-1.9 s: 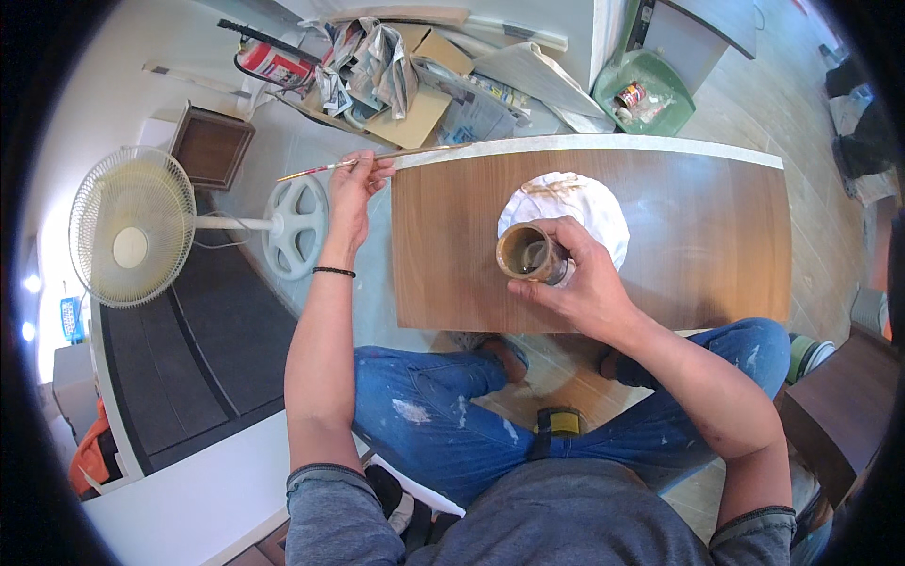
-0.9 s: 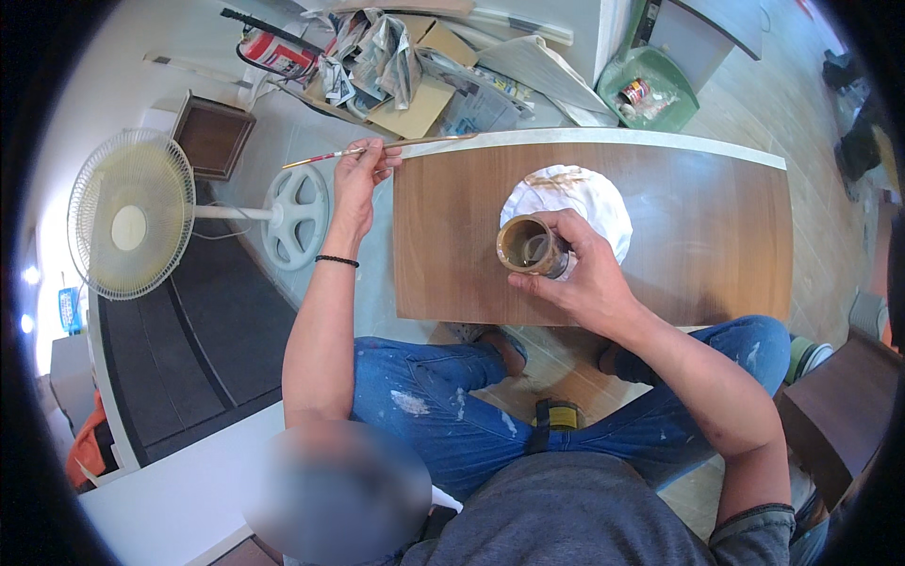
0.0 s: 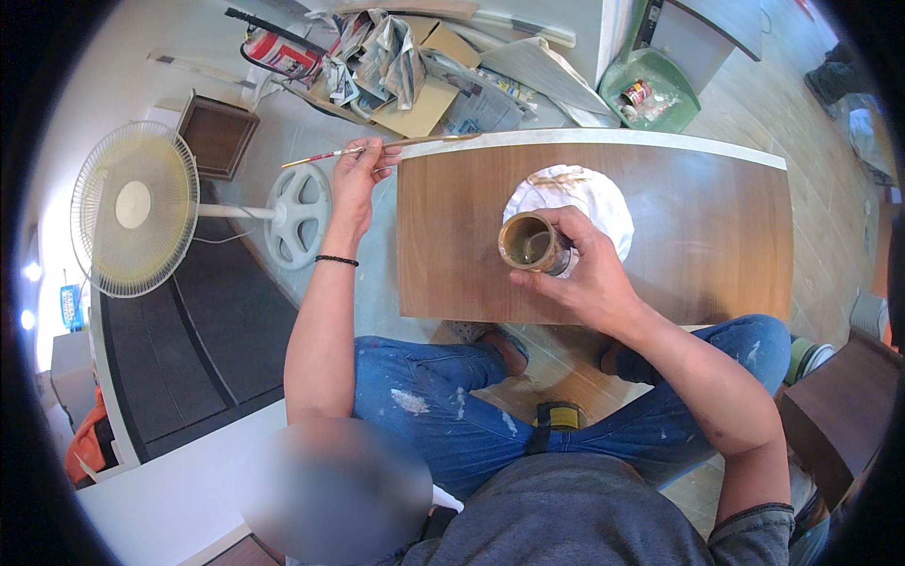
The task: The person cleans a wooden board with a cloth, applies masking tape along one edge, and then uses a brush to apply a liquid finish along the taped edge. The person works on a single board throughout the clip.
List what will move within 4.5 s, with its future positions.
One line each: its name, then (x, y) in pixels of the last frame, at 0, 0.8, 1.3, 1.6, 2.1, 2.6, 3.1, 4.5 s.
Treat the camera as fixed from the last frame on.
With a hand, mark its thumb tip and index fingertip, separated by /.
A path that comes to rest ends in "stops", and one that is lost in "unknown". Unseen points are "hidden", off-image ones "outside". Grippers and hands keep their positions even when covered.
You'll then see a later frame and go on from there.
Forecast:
thin paintbrush with red handle: (378, 147) (354, 155) (352, 152) (349, 155) (313, 168) (328, 160) (365, 136) (391, 134)
left hand: (375, 138)/(381, 141) (350, 149)/(354, 151) (349, 145)/(353, 148) (348, 148)/(351, 149) (315, 159)/(320, 160) (330, 155)/(334, 155) (369, 128)/(373, 129) (396, 127)/(400, 129)

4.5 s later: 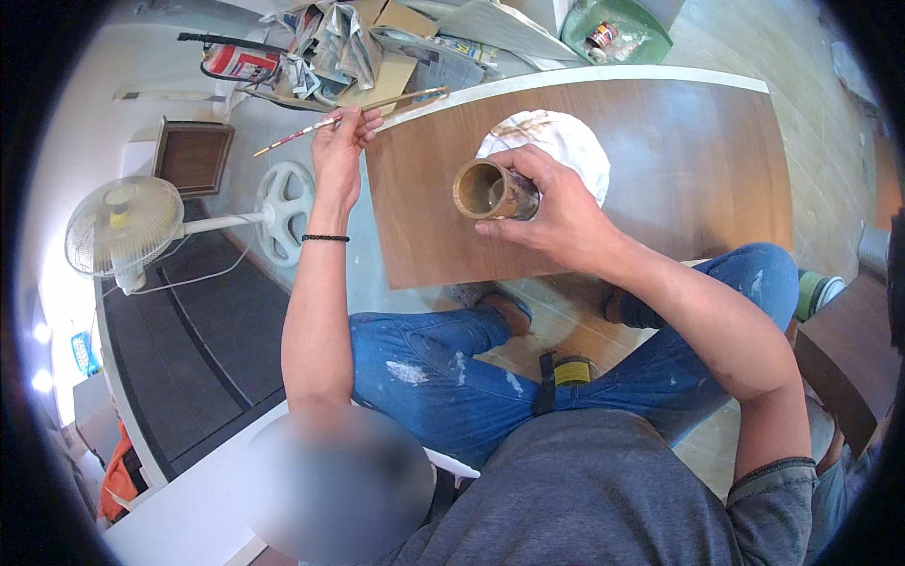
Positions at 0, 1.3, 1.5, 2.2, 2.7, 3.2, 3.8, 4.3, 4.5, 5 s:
thin paintbrush with red handle: (351, 115) (362, 106) (370, 106) (373, 98) (383, 98) (327, 125) (399, 91) (372, 103) (381, 95) (404, 88)
left hand: (353, 107)/(358, 108) (370, 96)/(373, 100) (377, 96)/(383, 96) (383, 88)/(388, 91) (392, 89)/(396, 90) (339, 112)/(342, 113) (413, 81)/(418, 81) (382, 91)/(388, 92) (388, 86)/(393, 86) (415, 81)/(419, 81)
right hand: (487, 228)/(490, 170) (492, 223)/(500, 164) (496, 222)/(500, 163) (494, 224)/(502, 161) (499, 221)/(504, 158) (491, 228)/(497, 167) stops

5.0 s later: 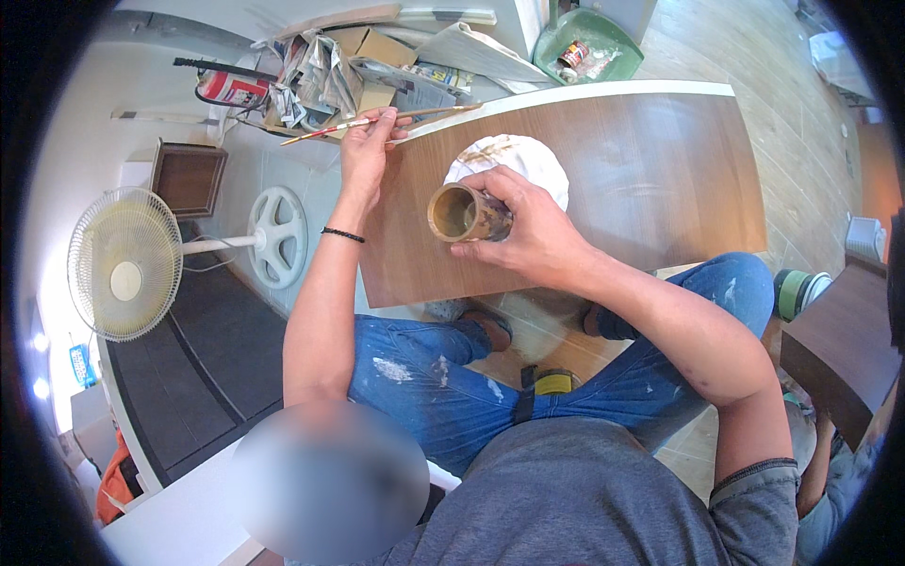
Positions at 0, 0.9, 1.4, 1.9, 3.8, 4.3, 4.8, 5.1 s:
thin paintbrush with red handle: (379, 119) (363, 117) (371, 115) (368, 114) (337, 127) (378, 86) (386, 87) (386, 88)
small jar of brown finish: (468, 214) (469, 213) (470, 214) (470, 214) (462, 224) (455, 245) stops
left hand: (389, 112)/(394, 111) (373, 109)/(378, 109) (380, 108)/(384, 107) (382, 106)/(384, 106) (339, 121)/(349, 118) (375, 82)/(380, 79) (385, 84)/(389, 79) (385, 83)/(388, 82)
right hand: (463, 250)/(464, 191) (465, 248)/(466, 192) (463, 249)/(466, 192) (465, 249)/(466, 192) (459, 257)/(461, 204) (459, 274)/(452, 222) stops

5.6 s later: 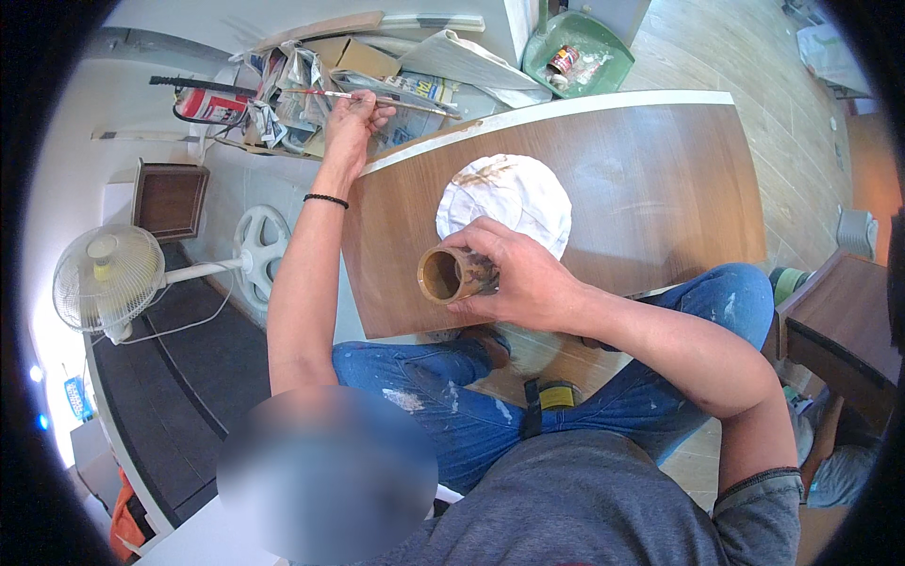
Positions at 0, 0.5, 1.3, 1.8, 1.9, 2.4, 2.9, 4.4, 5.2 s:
thin paintbrush with red handle: (373, 99) (370, 99) (394, 106) (391, 102) (384, 99) (385, 97) (398, 97) (359, 136) (370, 133)
small jar of brown finish: (457, 275) (454, 277) (453, 281) (454, 279) (454, 279) (455, 279) (453, 279) (440, 317) (445, 310)
left hand: (372, 93)/(372, 94) (373, 90)/(372, 98) (391, 94)/(390, 102) (385, 90)/(385, 99) (383, 89)/(382, 98) (385, 87)/(387, 97) (391, 84)/(391, 95) (359, 134)/(360, 132) (371, 127)/(372, 129)
right hand: (459, 306)/(452, 249) (457, 306)/(447, 252) (457, 311)/(445, 252) (458, 309)/(447, 251) (459, 308)/(447, 250) (458, 309)/(447, 250) (460, 309)/(448, 252) (451, 344)/(429, 291) (456, 338)/(434, 284)

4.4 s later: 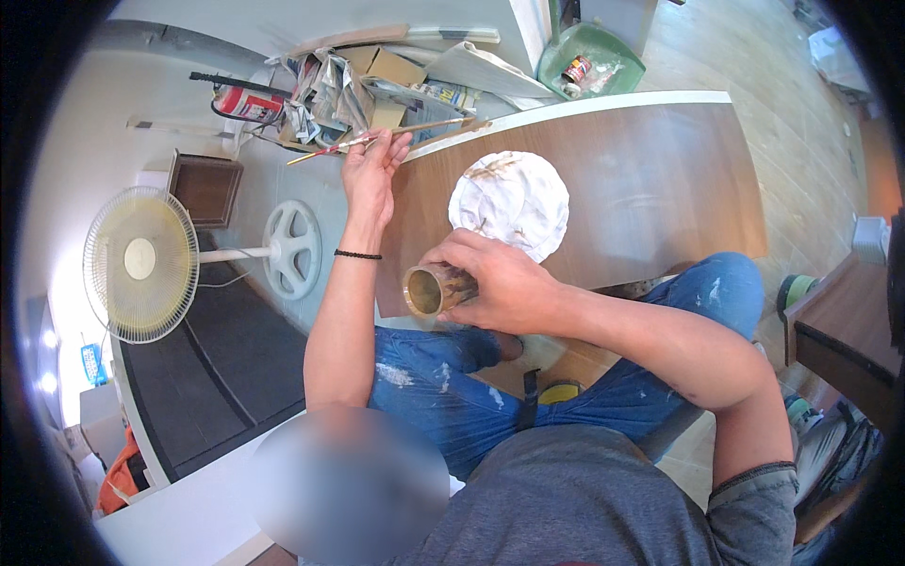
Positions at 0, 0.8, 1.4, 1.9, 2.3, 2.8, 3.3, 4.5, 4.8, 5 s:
thin paintbrush with red handle: (382, 134) (392, 132) (389, 138) (361, 155) (325, 176) (386, 137) (390, 135) (321, 183) (282, 206) (246, 200)
small jar of brown finish: (440, 289) (446, 284) (445, 284) (440, 287) (436, 288) (449, 277) (449, 278) (445, 277) (449, 266) (461, 231)
left hand: (382, 132)/(383, 131) (393, 127)/(395, 129) (385, 135)/(386, 137) (359, 151)/(361, 152) (327, 169)/(328, 171) (379, 133)/(379, 133) (390, 132)/(391, 131) (317, 181)/(318, 181) (285, 197)/(287, 197) (256, 181)/(263, 180)
right hand: (449, 314)/(432, 264) (454, 311)/(437, 260) (453, 310)/(437, 261) (449, 313)/(433, 265) (445, 315)/(429, 267) (454, 307)/(440, 256) (453, 306)/(441, 257) (451, 306)/(435, 260) (454, 298)/(439, 249) (464, 264)/(450, 209)

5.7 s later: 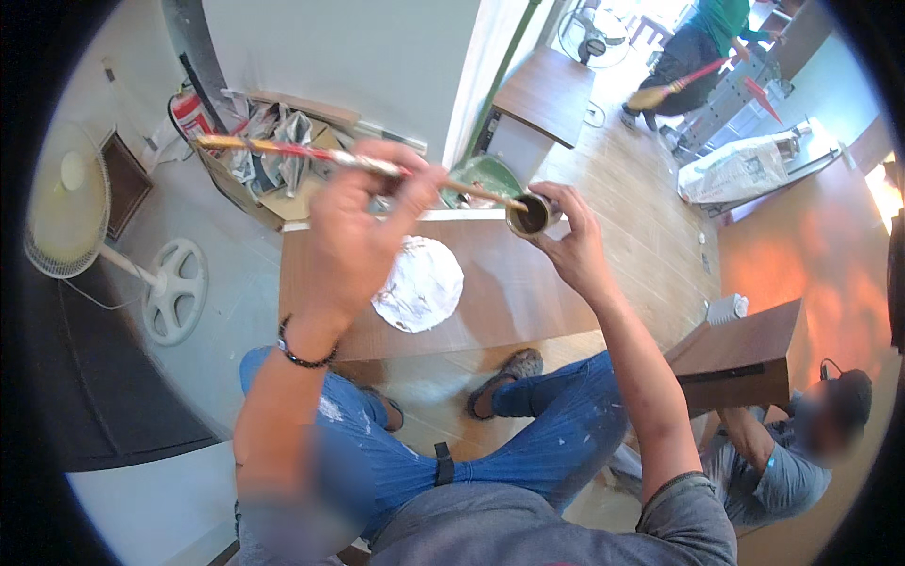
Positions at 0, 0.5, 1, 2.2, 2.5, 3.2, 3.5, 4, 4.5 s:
thin paintbrush with red handle: (382, 167) (434, 232) (424, 228) (409, 184) (374, 182) (414, 201) stops
small jar of brown finish: (533, 214) (504, 227) (500, 235) (522, 217) (575, 175) (608, 161) (614, 171) hidden hidden
left hand: (430, 178)/(421, 165) (486, 232)/(481, 222) (484, 233)/(476, 228) (384, 170)/(395, 176) (369, 177)/(372, 177) (422, 197)/(421, 198) (430, 195)/(428, 196) stops
right hand: (527, 233)/(533, 189) (512, 243)/(506, 200) (512, 251)/(502, 208) (512, 237)/(526, 196) (553, 186)/(573, 168) (592, 151)/(604, 136) (599, 158)/(609, 141) stops

